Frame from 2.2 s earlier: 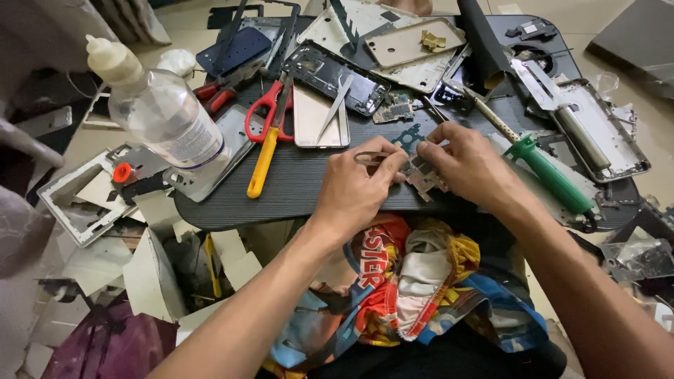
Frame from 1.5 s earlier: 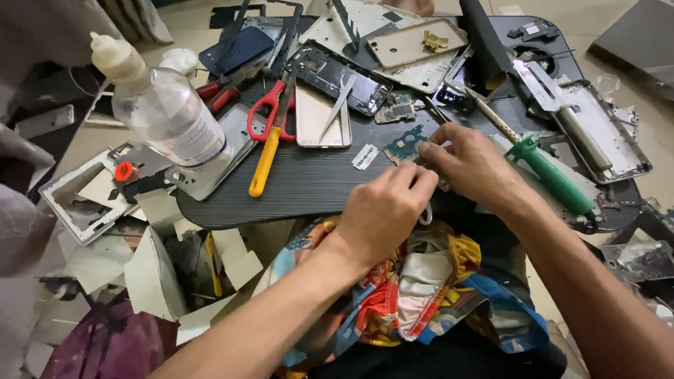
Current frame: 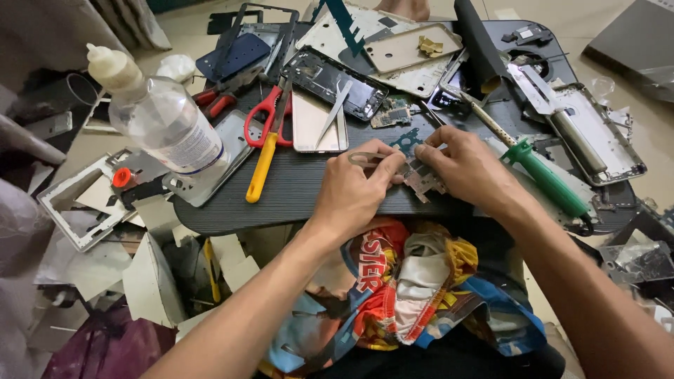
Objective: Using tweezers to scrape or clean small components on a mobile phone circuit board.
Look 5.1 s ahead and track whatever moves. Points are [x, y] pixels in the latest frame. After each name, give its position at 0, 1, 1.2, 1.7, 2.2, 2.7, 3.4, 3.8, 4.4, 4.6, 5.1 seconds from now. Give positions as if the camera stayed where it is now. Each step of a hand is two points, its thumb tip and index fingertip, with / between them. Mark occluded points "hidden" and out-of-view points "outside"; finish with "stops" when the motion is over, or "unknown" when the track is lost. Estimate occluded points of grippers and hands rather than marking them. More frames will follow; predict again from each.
silver curved tweezers: [369, 159] [368, 155] [368, 154] [386, 171] [369, 157] [391, 182] [373, 157] [370, 150] [380, 163] [372, 157] [372, 156]
left hand: [404, 156]/[410, 165] [401, 173]/[408, 168] [400, 150]/[403, 162] [411, 164]/[413, 172] [399, 153]/[403, 165] [410, 163]/[416, 172] [405, 154]/[406, 166] [405, 155]/[404, 168] [406, 161]/[410, 169] [401, 154]/[401, 162] [400, 158]/[402, 168]

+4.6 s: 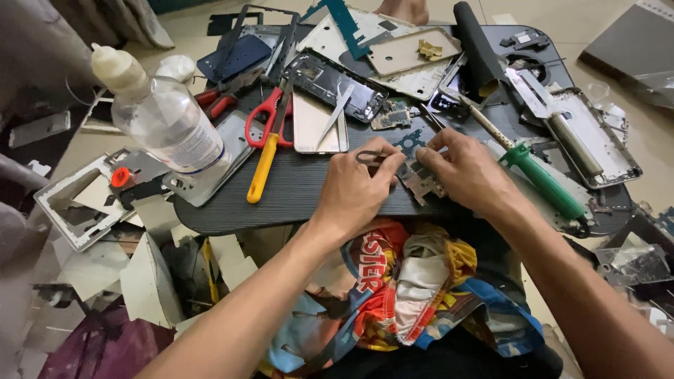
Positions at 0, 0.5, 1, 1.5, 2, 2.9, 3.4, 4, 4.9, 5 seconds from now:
silver curved tweezers: [374, 157] [373, 157] [397, 191] [364, 151] [363, 151] [368, 154] [382, 162] [376, 158] [368, 151] [372, 152]
left hand: [402, 154]/[403, 163] [402, 158]/[403, 169] [418, 178]/[417, 185] [392, 145]/[396, 156] [398, 147]/[400, 161] [398, 149]/[401, 161] [403, 159]/[403, 164] [386, 165]/[396, 164] [400, 149]/[404, 160] [403, 148]/[404, 160]

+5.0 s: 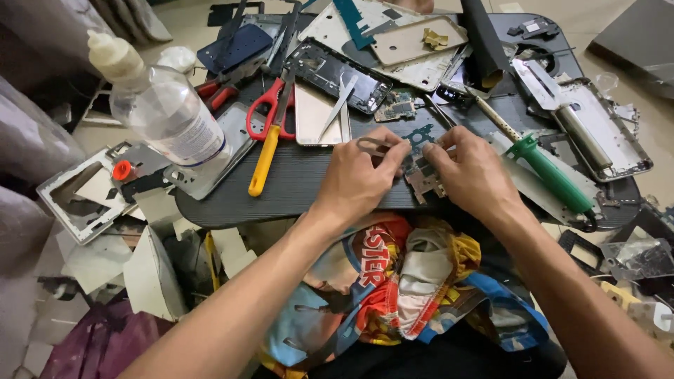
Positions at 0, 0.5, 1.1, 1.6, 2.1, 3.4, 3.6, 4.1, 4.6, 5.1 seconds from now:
silver curved tweezers: [375, 146] [376, 150] [379, 149] stops

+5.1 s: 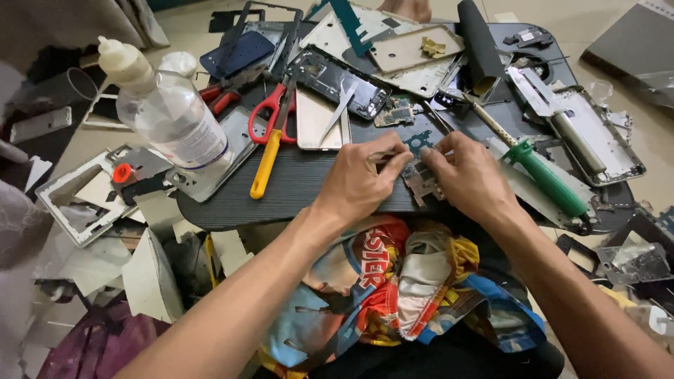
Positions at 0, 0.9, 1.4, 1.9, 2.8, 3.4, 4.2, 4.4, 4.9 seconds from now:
silver curved tweezers: [382, 157] [357, 129] hidden hidden [385, 122] stops
thin dark metal tweezers: [437, 117] [437, 117] [439, 120] [429, 124] [404, 138] [379, 156] [390, 169] [390, 170] [389, 176]
left hand: [408, 152]/[407, 162] [383, 116]/[384, 127] [350, 99]/[362, 101] [332, 113]/[378, 116] [406, 122]/[409, 130] [399, 156]/[388, 152] [408, 171]/[405, 170] [405, 175]/[400, 173] [404, 178]/[400, 181]
right hand: [423, 156]/[433, 159] [428, 147]/[431, 150] [441, 141]/[445, 126] [447, 138]/[443, 129] [418, 148]/[442, 130] [418, 184]/[422, 143] [416, 186]/[412, 145] [412, 186]/[412, 147] [411, 185]/[406, 150]

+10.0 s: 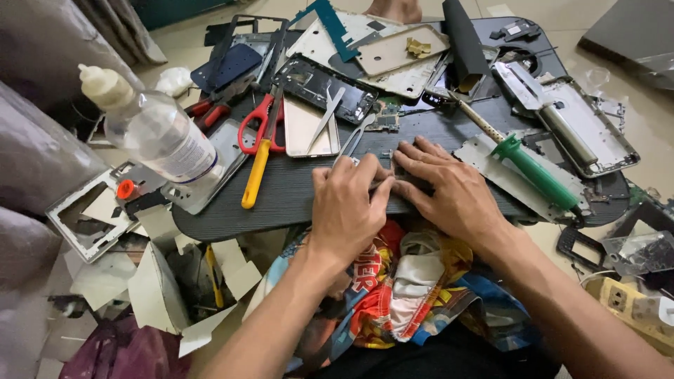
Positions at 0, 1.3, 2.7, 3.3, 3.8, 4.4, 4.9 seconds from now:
thin dark metal tweezers: [376, 183] [378, 177] [382, 164] stops
left hand: [389, 180]/[382, 182] [390, 177]/[385, 174] [388, 152]/[386, 154] [393, 151]/[384, 154] [389, 149]/[384, 153] [384, 156]/[383, 160] [382, 150]/[379, 155]
right hand: [398, 182]/[391, 150] [397, 187]/[399, 137] [394, 188]/[415, 119] stops

